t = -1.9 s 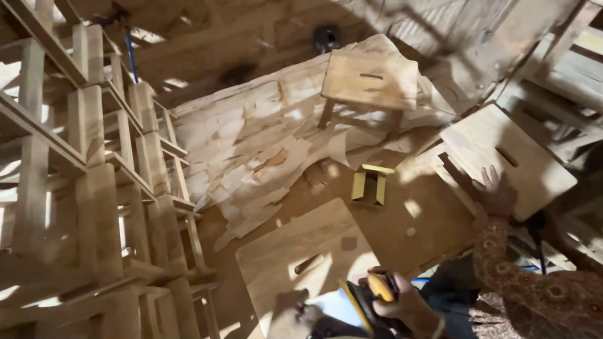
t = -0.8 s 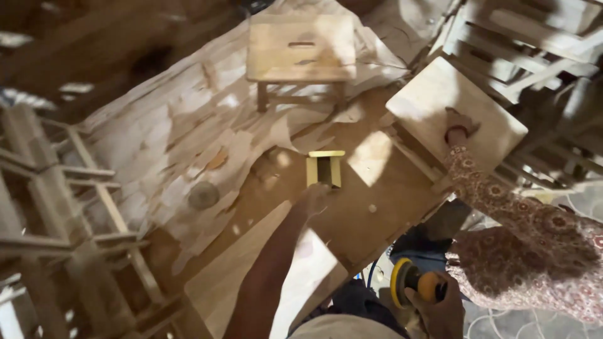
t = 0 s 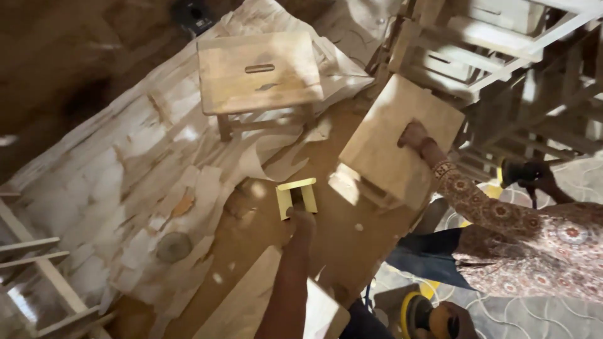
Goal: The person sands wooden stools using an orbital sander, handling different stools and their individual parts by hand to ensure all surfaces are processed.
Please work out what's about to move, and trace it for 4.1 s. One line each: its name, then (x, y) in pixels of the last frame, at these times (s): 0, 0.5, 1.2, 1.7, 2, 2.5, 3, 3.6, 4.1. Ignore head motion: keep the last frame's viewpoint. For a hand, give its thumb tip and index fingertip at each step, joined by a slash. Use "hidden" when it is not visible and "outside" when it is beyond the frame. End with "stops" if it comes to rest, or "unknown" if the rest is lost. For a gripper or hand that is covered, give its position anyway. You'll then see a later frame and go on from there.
yellow and orange orbital sander: (426, 318) (420, 312) hidden hidden hidden hidden (388, 314) outside outside
yellow P80 sanding disc: hidden hidden hidden hidden hidden hidden (285, 202) outside outside
small yellow cardboard box: (297, 198) (292, 204) (259, 198) (266, 212) (266, 212) (270, 231) (273, 189) stops
left hand: (309, 217)/(305, 218) (308, 220)/(305, 221) (275, 211)/(272, 213) (280, 207)/(276, 210) (281, 204)/(277, 206) (279, 200)/(275, 201) (265, 196)/(266, 191) outside outside
right hand: (415, 329)/(444, 301) (413, 311)/(438, 287) (353, 221)/(349, 202) (423, 212)/(420, 199) (421, 234)/(413, 220) (395, 207)/(398, 185) (387, 328)/(390, 271) outside outside

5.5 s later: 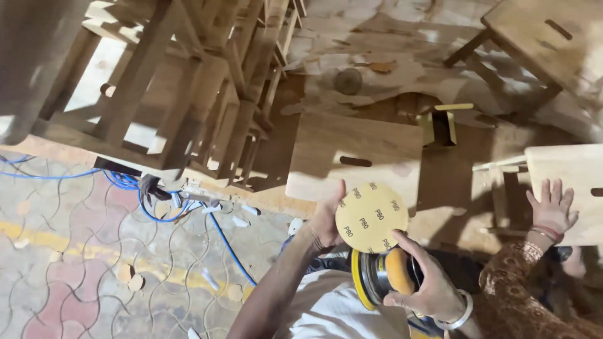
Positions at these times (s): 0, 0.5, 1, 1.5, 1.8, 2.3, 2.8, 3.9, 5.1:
yellow and orange orbital sander: (384, 276) (378, 269) (402, 251) (403, 250) (404, 250) (397, 243) (400, 197) (323, 188) (393, 187)
yellow P80 sanding disc: (371, 218) (367, 217) (366, 222) (391, 231) (392, 232) (392, 222) hidden hidden hidden
left hand: (336, 186)/(370, 196) (354, 199)/(391, 189) (355, 207)/(391, 191) (378, 224)/(414, 209) (388, 239)/(410, 215) (377, 223)/(393, 224) (318, 188)/(316, 184) (326, 198)/(315, 179) (299, 172)/(283, 155)
right hand: (386, 302)/(398, 233) (375, 290)/(385, 236) (387, 270)/(425, 248) (387, 266)/(423, 245) (386, 265)/(421, 243) (380, 259)/(408, 242) (392, 206)/(411, 186) (316, 192)/(320, 179) (380, 194)/(402, 181)

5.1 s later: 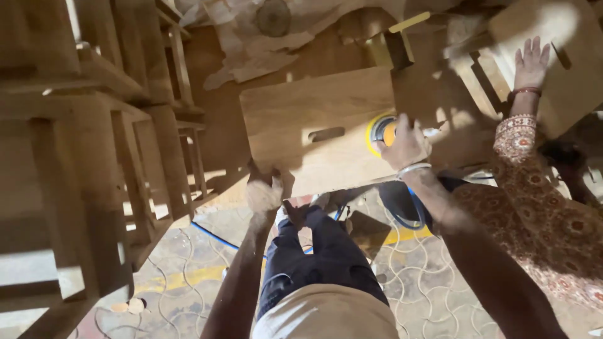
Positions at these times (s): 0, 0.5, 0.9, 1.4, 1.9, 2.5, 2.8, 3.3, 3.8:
yellow and orange orbital sander: (386, 135) (387, 90) (378, 98) (373, 79) (386, 141) (279, 80) (385, 64) (286, 68) (361, 132)
wooden stool with slot handle: (326, 135) (327, 130) (329, 120) (330, 118) (336, 116) (342, 106) stops
left hand: (278, 167)/(249, 155) (281, 163)/(253, 151) (282, 154)/(256, 140) (282, 152)/(256, 139) (281, 120)/(260, 107) (299, 88)/(271, 68) (391, 58)/(371, 32) (301, 75)/(283, 56) (342, 142)/(332, 121)
right hand: (375, 148)/(393, 124) (374, 107)/(399, 80) (373, 103)/(390, 75) (366, 90)/(380, 58) (383, 136)/(395, 111) (271, 112)/(275, 80) (345, 86)/(359, 56) (287, 85)/(295, 61) (339, 140)/(353, 121)

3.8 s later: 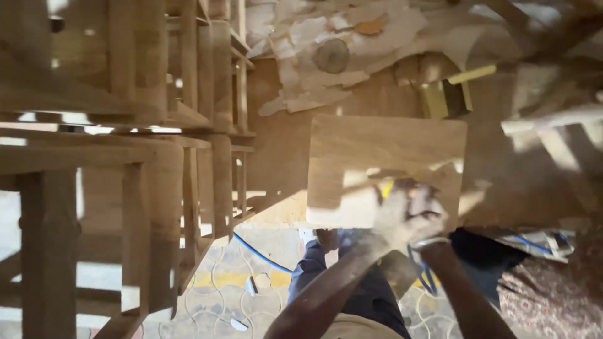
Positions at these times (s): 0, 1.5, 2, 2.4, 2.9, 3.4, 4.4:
yellow and orange orbital sander: (403, 198) (463, 166) (460, 181) (450, 214) (465, 192) (438, 232) (347, 231)
left hand: (383, 203)/(376, 180) (381, 176)/(373, 144) (382, 174)/(374, 142) (377, 171)/(369, 139) (380, 179)/(369, 148) (361, 153)/(353, 133) (374, 137)/(359, 119)
right hand: (379, 199)/(396, 184) (455, 169)/(471, 156) (468, 176)/(456, 174) (442, 218)/(463, 209) (465, 190)/(461, 188) (416, 232)/(449, 230) (341, 230)/(359, 226)

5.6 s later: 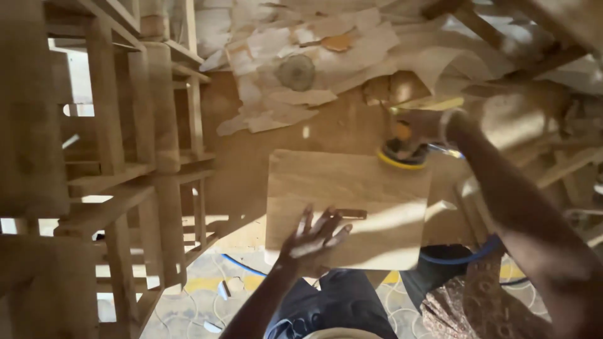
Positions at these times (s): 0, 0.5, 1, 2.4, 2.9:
yellow and orange orbital sander: (403, 145) (357, 151) (311, 130) (344, 273) (403, 309)
wooden stool with slot handle: (348, 214) (348, 214) (348, 214) (348, 214) (330, 234)
left hand: (330, 271)/(346, 225) (331, 263)/(350, 216) (347, 239)/(362, 213) (247, 251)/(242, 235) (266, 218)/(260, 205)
right hand: (396, 157)/(393, 133) (334, 165)/(335, 132) (318, 141)/(310, 113) (341, 288)/(349, 270) (395, 307)/(418, 301)

